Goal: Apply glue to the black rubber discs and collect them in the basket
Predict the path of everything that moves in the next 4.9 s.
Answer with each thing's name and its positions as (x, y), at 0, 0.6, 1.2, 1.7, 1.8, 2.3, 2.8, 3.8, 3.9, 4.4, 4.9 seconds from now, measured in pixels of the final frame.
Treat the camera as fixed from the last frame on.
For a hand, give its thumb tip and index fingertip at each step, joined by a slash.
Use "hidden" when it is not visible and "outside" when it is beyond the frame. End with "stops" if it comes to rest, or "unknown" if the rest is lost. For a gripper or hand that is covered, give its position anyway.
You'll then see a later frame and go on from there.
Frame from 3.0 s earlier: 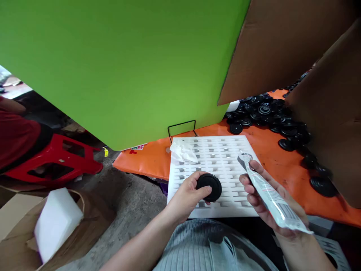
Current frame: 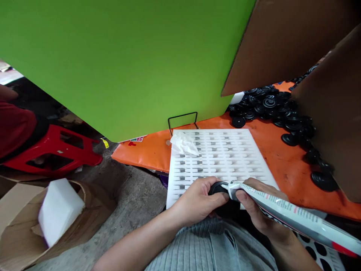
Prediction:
B-7000 glue tube: (288, 215) (294, 221) (296, 227) (299, 227) (299, 228) (299, 229) (297, 228) (285, 229) (285, 229) (278, 226) (284, 181)
black rubber disc: (221, 197) (223, 198) (224, 199) (225, 199) (226, 199) (226, 199) (224, 198) (223, 196) (223, 195) (222, 191) (210, 173)
left hand: (233, 196)/(232, 195) (230, 199)/(225, 192) (232, 203)/(227, 190) (230, 197)/(229, 189) (229, 198)/(226, 188) (230, 201)/(228, 189) (228, 198)/(224, 187) (227, 197)/(224, 185) (226, 195)/(225, 183) (225, 191)/(224, 179) (214, 174)/(209, 159)
right hand: (238, 191)/(238, 199) (242, 192)/(242, 200) (244, 193)/(243, 199) (248, 194)/(248, 201) (247, 193)/(248, 202) (248, 192)/(250, 204) (249, 193)/(249, 205) (247, 196)/(250, 208) (247, 197)/(250, 209) (248, 196)/(250, 207) (260, 174)/(262, 185)

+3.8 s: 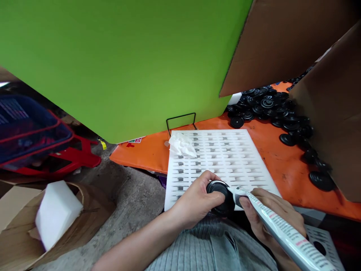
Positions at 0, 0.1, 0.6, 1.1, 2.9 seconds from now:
B-7000 glue tube: (281, 232) (281, 231) (274, 229) (280, 181) (245, 169)
black rubber disc: (220, 198) (220, 197) (219, 193) (208, 173) (232, 132)
blue and red plastic basket: (29, 132) (29, 132) (29, 132) (29, 132) (300, 132)
left hand: (225, 199)/(222, 186) (224, 196)/(223, 185) (223, 192)/(222, 181) (212, 175)/(208, 160) (219, 136)/(217, 127)
right hand: (245, 197)/(248, 210) (245, 198)/(247, 210) (246, 197)/(247, 209) (258, 175)/(260, 186) (306, 147)/(305, 151)

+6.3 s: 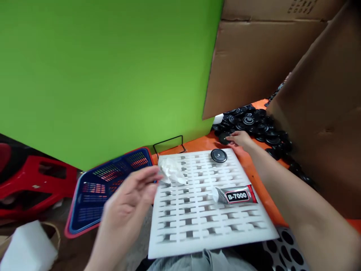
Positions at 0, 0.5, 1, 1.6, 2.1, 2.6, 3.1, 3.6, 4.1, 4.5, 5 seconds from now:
B-7000 glue tube: (234, 196) (234, 196) (234, 196) (234, 196) (241, 223) (267, 234) (276, 200) (283, 234) (270, 206) (262, 202) (245, 195)
black rubber disc: (225, 139) (201, 162) (188, 169) (197, 209) (220, 241) (235, 267) (212, 244) (210, 248) (194, 225) (191, 231) (191, 231)
crumpled white tissue: (173, 170) (173, 170) (173, 170) (173, 170) (173, 170) (173, 170) (173, 170) (173, 170) (173, 170) (172, 173) (194, 201)
left hand: (151, 185)/(151, 172) (197, 166)/(197, 168) (183, 177)/(183, 178) (197, 210)/(199, 200) (219, 221)/(224, 204) (228, 229)/(240, 214) (221, 226)/(217, 217) (225, 232)/(223, 226) (199, 204)/(198, 192) (173, 169)/(178, 167) (201, 183)/(195, 182)
right hand: (226, 134)/(226, 135) (232, 124)/(231, 125) (231, 118)/(233, 117) (242, 186)/(236, 171) (243, 233)/(237, 209) (243, 224)/(246, 193) (266, 200)/(253, 191) (234, 228)/(230, 213) (236, 201)/(240, 197) (232, 199)/(235, 194) (215, 194)/(216, 193)

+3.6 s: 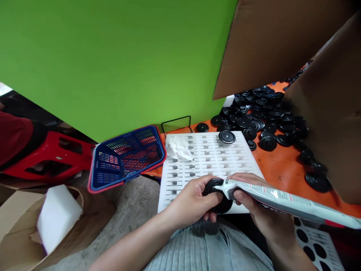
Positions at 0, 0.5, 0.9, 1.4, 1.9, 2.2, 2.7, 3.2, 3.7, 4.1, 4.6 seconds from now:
B-7000 glue tube: (285, 201) (276, 178) (267, 175) (251, 166) (251, 171) (249, 171) (271, 180) (263, 171) (261, 188) (262, 196) (252, 175)
black rubber disc: (218, 196) (201, 183) (198, 188) (198, 188) (198, 188) (198, 188) (198, 188) (198, 188) (206, 191) (209, 196) (202, 184)
crumpled white tissue: (179, 148) (179, 148) (178, 149) (200, 170) (205, 172) (203, 171) (198, 194) (187, 145) (179, 154) stops
left hand: (228, 196)/(226, 192) (204, 175)/(203, 166) (179, 145)/(185, 143) (209, 153)/(202, 153) (205, 173)/(205, 172) (201, 179)/(205, 176) (201, 179)/(195, 188) (183, 148)/(193, 135) (210, 188)/(207, 184) (214, 197)/(217, 189) (205, 185)/(206, 179)
right hand: (237, 194)/(234, 182) (241, 172)/(245, 169) (238, 171)/(240, 167) (221, 164)/(223, 164) (222, 169)/(223, 169) (221, 168)/(223, 163) (232, 174)/(230, 164) (245, 167)/(241, 166) (230, 181)/(235, 188) (225, 188)/(227, 190) (231, 172)/(231, 176)

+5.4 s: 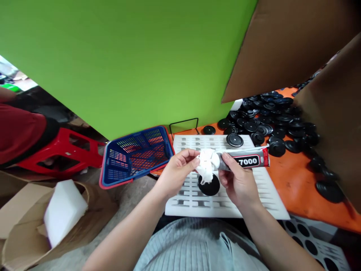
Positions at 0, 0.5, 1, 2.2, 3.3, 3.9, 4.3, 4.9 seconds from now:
B-7000 glue tube: (241, 159) (245, 168) (258, 175) (290, 189) (281, 209) (285, 218) (288, 221) (293, 228)
black rubber disc: (209, 184) (209, 184) (209, 184) (209, 184) (220, 202) (221, 203) stops
crumpled white tissue: (206, 165) (206, 172) (212, 179) (209, 173) (193, 148) stops
left hand: (202, 160)/(202, 158) (202, 168)/(205, 169) (204, 177)/(207, 176) (203, 163)/(203, 167) (225, 203)/(226, 193) (227, 203)/(227, 193) (228, 202)/(223, 192) (228, 204)/(220, 194)
right hand: (224, 154)/(223, 163) (222, 163)/(221, 168) (232, 169)/(229, 173) (245, 173)/(244, 161) (237, 194)/(237, 198) (236, 196)/(246, 211) (239, 197)/(243, 209) (242, 199)/(243, 207)

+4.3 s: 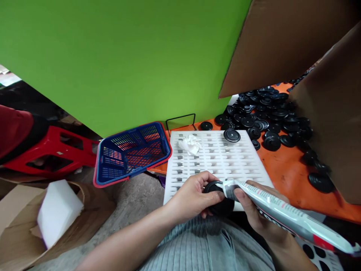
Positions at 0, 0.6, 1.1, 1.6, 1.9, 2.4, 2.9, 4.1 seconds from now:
B-7000 glue tube: (285, 213) (290, 219) (290, 222) (288, 224) (288, 224) (288, 226) (285, 228) hidden
black rubber disc: (219, 199) (219, 199) (217, 198) (218, 199) (219, 199) (217, 197) (218, 196) (227, 184)
left hand: (226, 197)/(221, 187) (226, 198)/(218, 189) (226, 195)/(225, 189) (227, 199)/(222, 188) (227, 200)/(222, 189) (225, 194)/(222, 185) (225, 194)/(223, 185) (238, 182)/(232, 175)
right hand: (237, 191)/(241, 203) (240, 193)/(241, 200) (243, 194)/(249, 209) (247, 194)/(250, 209) (247, 195)/(252, 211) (247, 197)/(253, 213) (247, 199)/(254, 212) unknown

